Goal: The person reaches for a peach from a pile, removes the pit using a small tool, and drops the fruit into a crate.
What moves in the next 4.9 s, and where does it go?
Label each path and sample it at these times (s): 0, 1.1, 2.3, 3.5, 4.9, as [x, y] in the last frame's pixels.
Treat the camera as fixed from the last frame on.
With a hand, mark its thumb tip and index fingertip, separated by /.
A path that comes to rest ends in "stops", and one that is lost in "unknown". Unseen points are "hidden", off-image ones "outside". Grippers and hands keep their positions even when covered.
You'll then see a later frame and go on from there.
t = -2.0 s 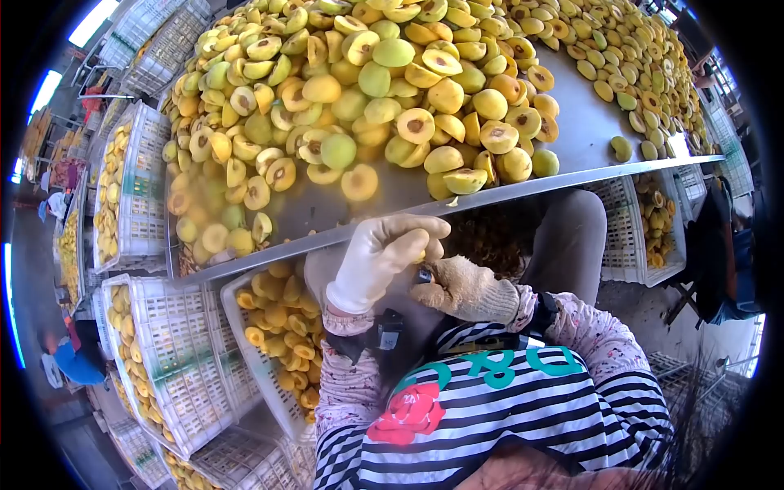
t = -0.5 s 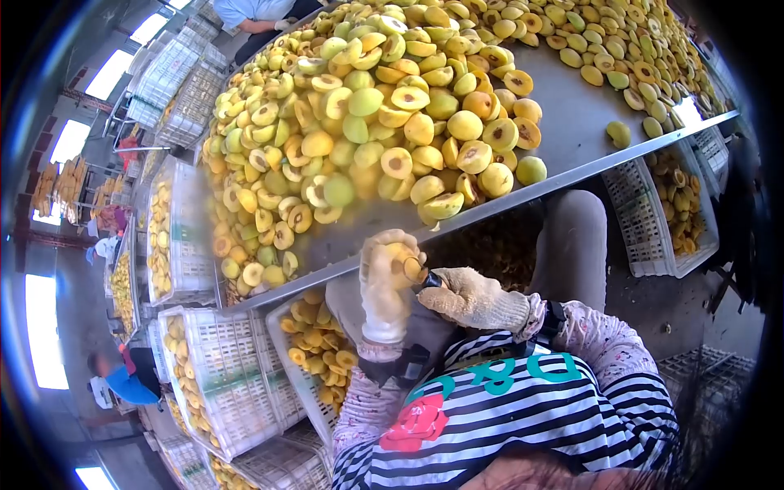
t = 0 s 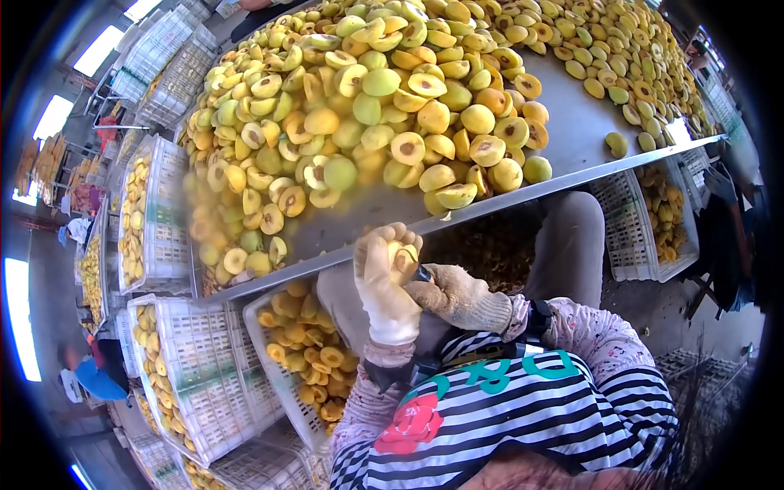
small metal pitting tool with dark handle: [421, 272] [415, 288] [449, 247] [415, 276] [444, 274]
pale yellow peach half: hidden hidden hidden [388, 255] [435, 247]
left hand: [371, 238]/[387, 234] [387, 260]/[398, 244] [294, 284]/[296, 276] [345, 247]/[387, 236] [408, 240]/[435, 229]
right hand: [407, 290]/[412, 288] [402, 310]/[399, 305] [453, 253]/[456, 291] [404, 295]/[406, 289] [432, 291]/[430, 283]

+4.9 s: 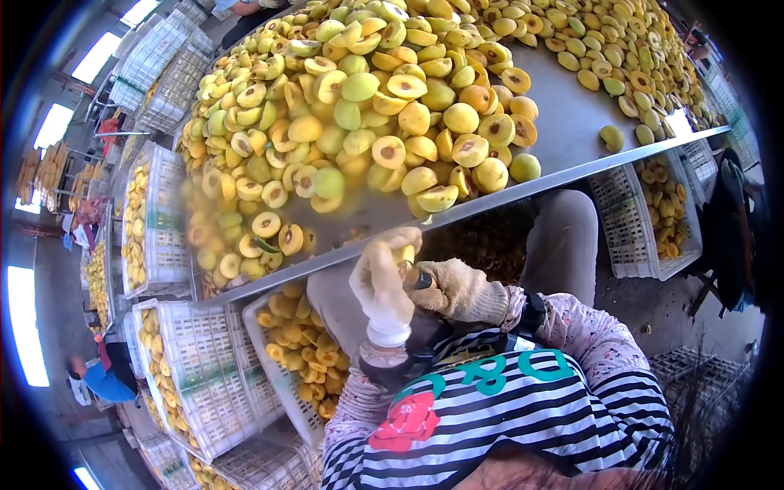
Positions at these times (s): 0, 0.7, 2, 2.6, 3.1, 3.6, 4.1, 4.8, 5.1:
small metal pitting tool with dark handle: [421, 279] [412, 279] [429, 245] [406, 269] [424, 268] [428, 276] [428, 266] [403, 300] [407, 259]
pale yellow peach half: [405, 255] [403, 258] [322, 307] hidden hidden hidden hidden hidden hidden
orange-yellow peach half: [290, 239] [290, 239] [290, 239] [307, 240] [346, 249] [405, 263] [415, 245] [388, 276] hidden
left hand: [378, 249]/[407, 236] [385, 225]/[410, 217] [304, 290]/[323, 288] [317, 237]/[310, 219] [393, 267]/[400, 260] [374, 247]/[396, 237] [385, 226]/[408, 219] [381, 253]/[413, 260] [303, 286]/[323, 279]
right hand: [408, 297]/[409, 288] [401, 296]/[405, 296] [433, 251]/[436, 282] [402, 291]/[414, 305] [415, 285]/[418, 265] [419, 297]/[416, 293] [418, 287]/[414, 286] [407, 304]/[429, 332] [412, 271]/[425, 300]

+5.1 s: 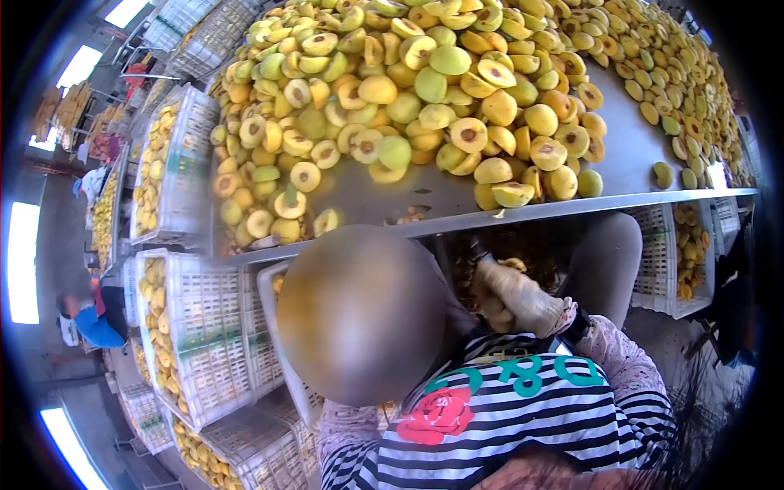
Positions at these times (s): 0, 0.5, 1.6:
small metal pitting tool with dark handle: [479, 251] [502, 257] [499, 270]
yellow-green peach half: [326, 222] [383, 205] hidden
left hand: [366, 262]/[389, 258] [377, 201]/[371, 196] [385, 284]/[402, 260]
right hand: [483, 265]/[489, 297] [499, 279]/[501, 297] [502, 280]/[507, 311]

